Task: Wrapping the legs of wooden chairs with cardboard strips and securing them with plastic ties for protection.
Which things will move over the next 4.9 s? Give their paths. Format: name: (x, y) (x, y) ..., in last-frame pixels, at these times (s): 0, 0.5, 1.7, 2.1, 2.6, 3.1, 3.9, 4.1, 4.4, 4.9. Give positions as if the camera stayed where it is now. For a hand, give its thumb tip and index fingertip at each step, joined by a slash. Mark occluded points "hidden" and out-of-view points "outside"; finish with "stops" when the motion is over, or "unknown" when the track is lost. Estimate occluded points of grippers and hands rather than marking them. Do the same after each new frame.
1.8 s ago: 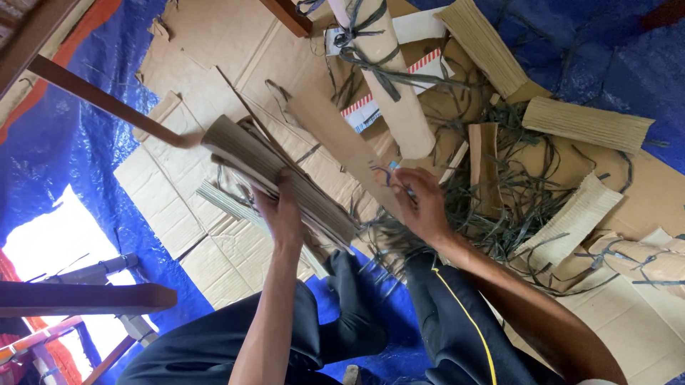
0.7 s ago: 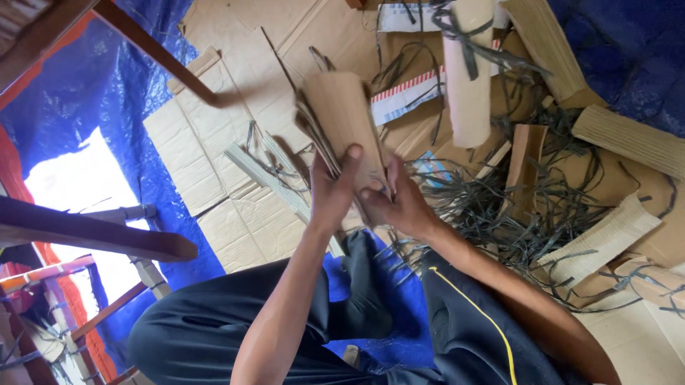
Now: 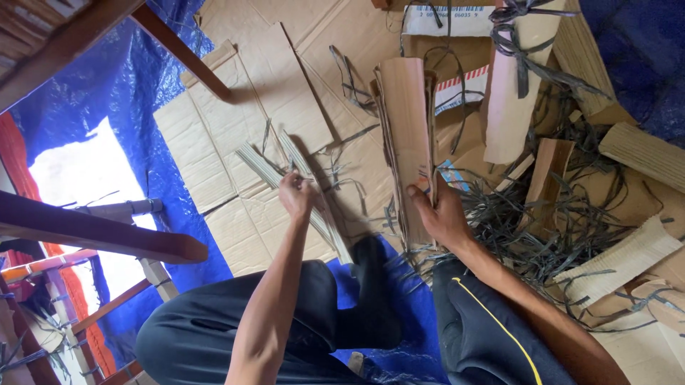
bundle of cardboard strips: (407, 150) (432, 139) (371, 181) (300, 204) (283, 200) (300, 195) stops
narrow grey cardboard strips: (294, 192) (302, 194) (280, 184) (254, 200) stops
wide corrugated cardboard piece: (644, 156) (644, 156) (644, 156) (644, 156) (644, 156) (644, 156) (617, 161) (619, 150) (654, 169) (516, 172)
pile of black plastic ties: (535, 230) (535, 230) (535, 230) (535, 230) (523, 241) (565, 235) (659, 186) outside stops
left hand: (302, 180)/(294, 175) (342, 173)/(325, 158) (301, 214)/(273, 207) (290, 208)/(298, 202) (291, 209)/(275, 206) (398, 218)/(386, 190) (462, 198)/(457, 173) (507, 178)/(482, 162) (520, 152)/(511, 149) (509, 165)/(502, 146)
right hand: (412, 189)/(416, 181) (429, 185)/(435, 173) (382, 204)/(384, 194) (307, 238)/(311, 201) (400, 227)/(396, 220) (567, 203)/(588, 186) (586, 156)/(587, 145) (622, 153)/(629, 150) (678, 158)/outside (584, 190)/(584, 176)

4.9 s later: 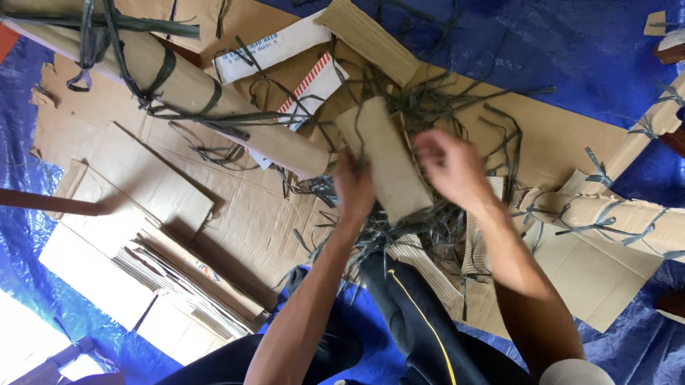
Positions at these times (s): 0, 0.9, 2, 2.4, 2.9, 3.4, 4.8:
wide corrugated cardboard piece: (383, 158) (355, 135) hidden hidden hidden hidden hidden
pale corrugated cardboard piece: (478, 235) (392, 178) (391, 168) (362, 179) (338, 201) (337, 229) (239, 254)
long corrugated cardboard piece: (368, 41) (368, 41) (428, 42) (374, 160) hidden hidden hidden
curled brown cardboard piece: (401, 169) (401, 169) (401, 169) (401, 169) (430, 146) (460, 153) hidden
white cardboard strip with red-striped edge: (303, 102) (303, 102) (303, 102) (303, 102) (303, 102) (303, 102) (339, 96)
left hand: (367, 161)/(355, 145) (359, 178)/(357, 171) (380, 168)/(374, 170) (363, 179)/(370, 178) (340, 207)/(340, 209) (331, 215)/(327, 202) (239, 180)/(219, 168)
right hand: (430, 158)/(425, 144) (412, 152)/(415, 148) (455, 91)/(458, 86) (412, 183)/(419, 183) (440, 138)/(450, 122) (472, 147)/(488, 141) (342, 67)/(331, 49)

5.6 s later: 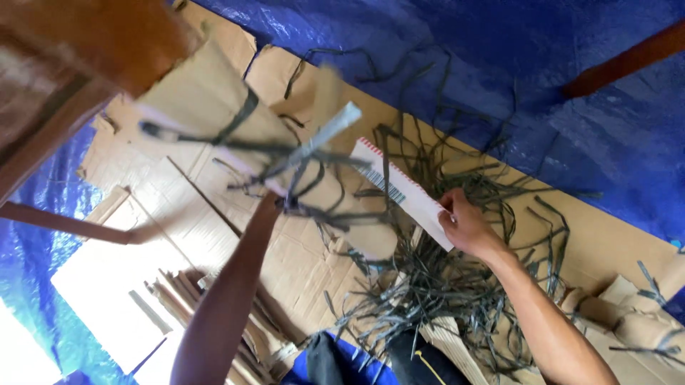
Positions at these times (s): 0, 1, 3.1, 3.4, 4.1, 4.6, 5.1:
white cardboard strip with blue print: (324, 112) (366, 299) (233, 278) stops
white cardboard strip with red-striped edge: (405, 192) (404, 271) (460, 257) (471, 244) (418, 235) (435, 256) (437, 260)
ribbed beige cardboard strip: (455, 348) hidden hidden (471, 352) (378, 275) (467, 297) (379, 287)
left hand: (314, 190)/(313, 177) (379, 316)/(375, 297) (438, 347)/(454, 342) (438, 353)/(444, 328) (334, 261)/(337, 258) (323, 239)/(340, 239) (381, 336)/(356, 292)
right hand: (442, 213)/(445, 205) (430, 308)/(424, 282) (454, 270)/(442, 251) (456, 254)/(466, 242) (434, 266)/(436, 250) (445, 274)/(443, 264) (424, 322)/(432, 300)

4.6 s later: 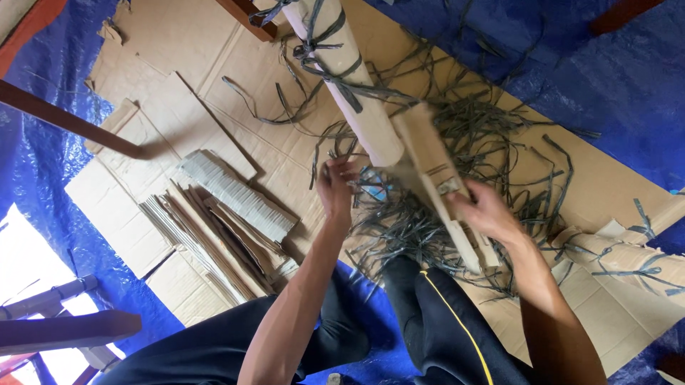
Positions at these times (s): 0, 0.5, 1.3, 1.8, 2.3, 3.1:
white cardboard strip with red-striped edge: (441, 187) (451, 167) (300, 203) (236, 213) stops
ribbed beige cardboard strip: (471, 219) (394, 186) (233, 230) hidden hidden hidden
left hand: (334, 158)/(350, 160) (391, 234)/(367, 198) (231, 235)/(225, 230) (261, 236)/(244, 222) (297, 221)/(279, 201) (377, 242)/(349, 214)
right hand: (452, 198)/(450, 191) (434, 219)/(443, 198) (299, 221)/(300, 217) (296, 237)/(288, 226) (377, 192)/(375, 183) (472, 228)/(494, 211)

